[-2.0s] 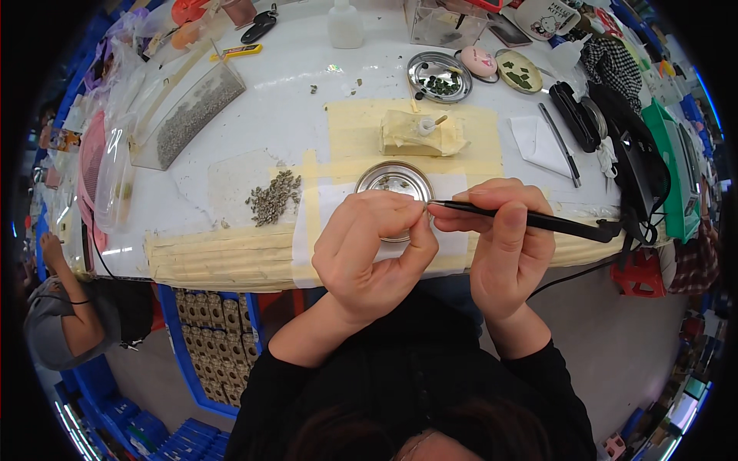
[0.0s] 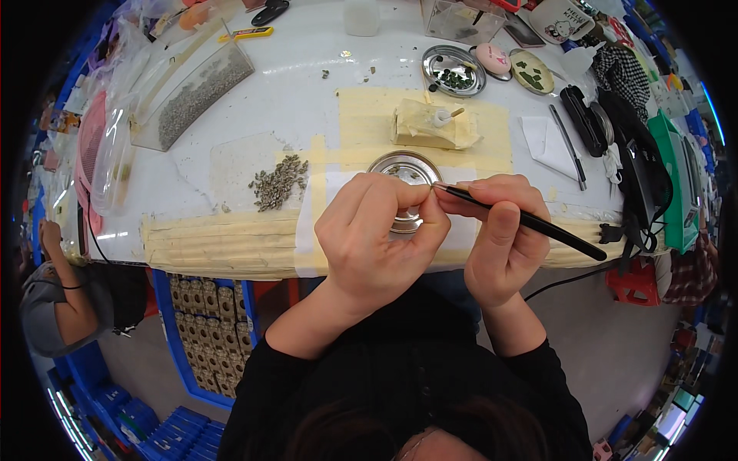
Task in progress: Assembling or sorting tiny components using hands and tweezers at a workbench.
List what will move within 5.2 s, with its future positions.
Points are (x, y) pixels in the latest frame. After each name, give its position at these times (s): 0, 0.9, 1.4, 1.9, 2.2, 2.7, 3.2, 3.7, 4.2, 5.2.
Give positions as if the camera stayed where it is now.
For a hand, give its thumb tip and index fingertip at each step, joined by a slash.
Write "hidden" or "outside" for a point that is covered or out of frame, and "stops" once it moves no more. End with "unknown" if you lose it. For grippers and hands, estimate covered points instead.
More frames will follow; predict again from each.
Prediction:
black tweezers: (525, 219) (509, 169) (510, 170) (508, 173) (518, 177) (529, 190) (551, 158) (531, 150) (506, 174) (515, 238)
tiny metal component: hidden (428, 190) (430, 190) (430, 190) (430, 193) (424, 195) (419, 171) (421, 189) (414, 161) (407, 165)
right hand: (500, 208)/(474, 188) (527, 154)/(484, 157) (527, 155)/(488, 156) (528, 157)/(480, 162) (533, 166)/(487, 165) (538, 183)/(490, 175) (530, 141)/(496, 128) (509, 135)/(483, 126) (501, 172)/(460, 170) (459, 226)/(457, 189)

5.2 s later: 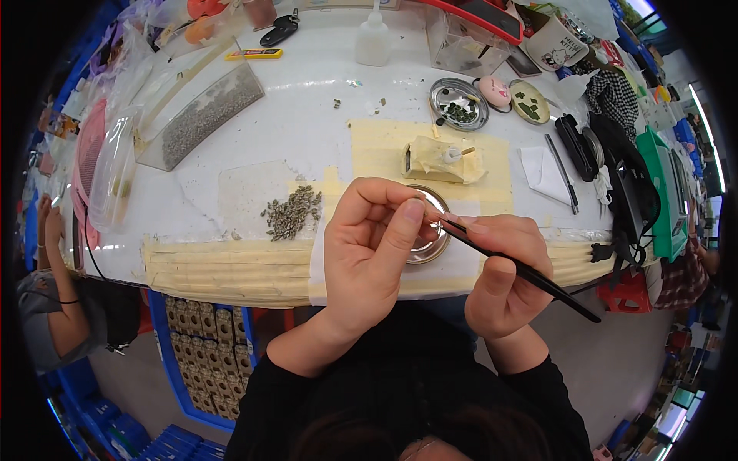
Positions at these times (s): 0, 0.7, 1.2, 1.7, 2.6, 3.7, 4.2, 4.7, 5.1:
black tweezers: (522, 270) (516, 270) (512, 203) (527, 233) (518, 217) (515, 209) (533, 187) (531, 188) (529, 197)
left hand: (409, 207)/(412, 195) (412, 211)/(411, 195) (424, 217)/(420, 213) (427, 214)/(424, 209) (424, 214)/(422, 213) (420, 216)/(416, 211) stops
right hand: (474, 260)/(472, 227) (466, 254)/(464, 226) (523, 193)/(480, 194) (522, 228)/(484, 207) (521, 212)/(477, 200) (522, 199)/(477, 192) (519, 173)/(489, 163) (517, 173)/(490, 163) unknown

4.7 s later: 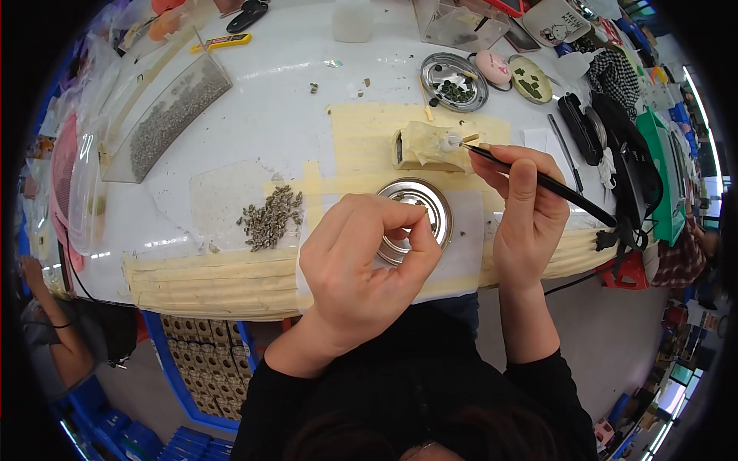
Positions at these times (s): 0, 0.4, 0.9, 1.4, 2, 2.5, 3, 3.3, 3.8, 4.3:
black tweezers: (542, 180) (541, 192) (539, 210) (526, 218) (518, 214) (517, 211) (515, 206) (514, 206) (515, 206) hidden

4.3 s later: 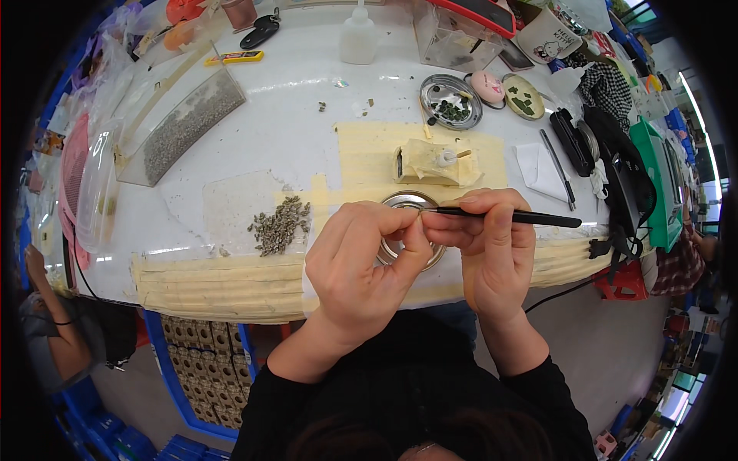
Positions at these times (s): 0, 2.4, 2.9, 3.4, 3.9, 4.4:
black tweezers: hidden hidden hidden hidden (504, 215) (523, 224)

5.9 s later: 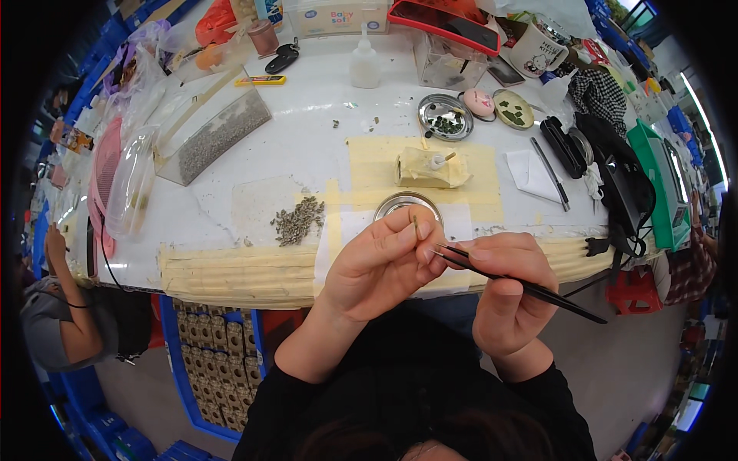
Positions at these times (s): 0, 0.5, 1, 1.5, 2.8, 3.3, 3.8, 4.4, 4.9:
black tweezers: (522, 285) (601, 257) (592, 247) (541, 272) (543, 234) (531, 233) stops
tiny metal component: (415, 224) (448, 221) (470, 219) (486, 218) (486, 218) (486, 218) hidden hidden hidden
tiny metal component: hidden hidden hidden (456, 237) (456, 237) (434, 234) (406, 230) (464, 235) (464, 224)
left hand: (402, 226)/(416, 231) (481, 233)/(486, 229) (468, 217)/(472, 210) (370, 254)/(373, 244) (436, 252)/(445, 236) (442, 248)/(449, 237) (389, 233)/(397, 227) (449, 239)/(452, 230) (457, 225)/(460, 218)
right hand: (490, 285)/(474, 252) (598, 249)/(579, 226) (589, 243)/(570, 224) (507, 262)/(514, 241) (543, 224)/(538, 202) (537, 229)/(530, 208) (480, 234)/(486, 229) (474, 222)/(480, 217) (481, 197)/(487, 196)

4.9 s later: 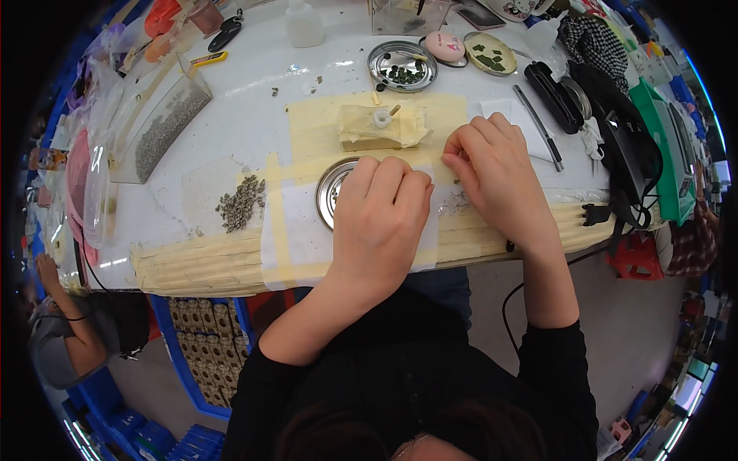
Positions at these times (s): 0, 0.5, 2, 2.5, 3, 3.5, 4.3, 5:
tiny metal component: (417, 194) (414, 180) hidden hidden (332, 198) (345, 199) (336, 194) (354, 208)
left hand: (421, 192)/(422, 184) (406, 190)/(405, 179) (260, 204)/(253, 201) (263, 207)/(254, 211) (317, 197)/(331, 179) (333, 208)/(348, 184) (339, 215)/(333, 186) (351, 215)/(344, 199)
right hand: (451, 157)/(459, 154) (458, 168)/(454, 154) (471, 178)/(467, 166) (457, 196)/(455, 184) (354, 211)/(345, 195) (364, 202)/(354, 185) (360, 209)/(346, 192) (365, 211)/(366, 203)

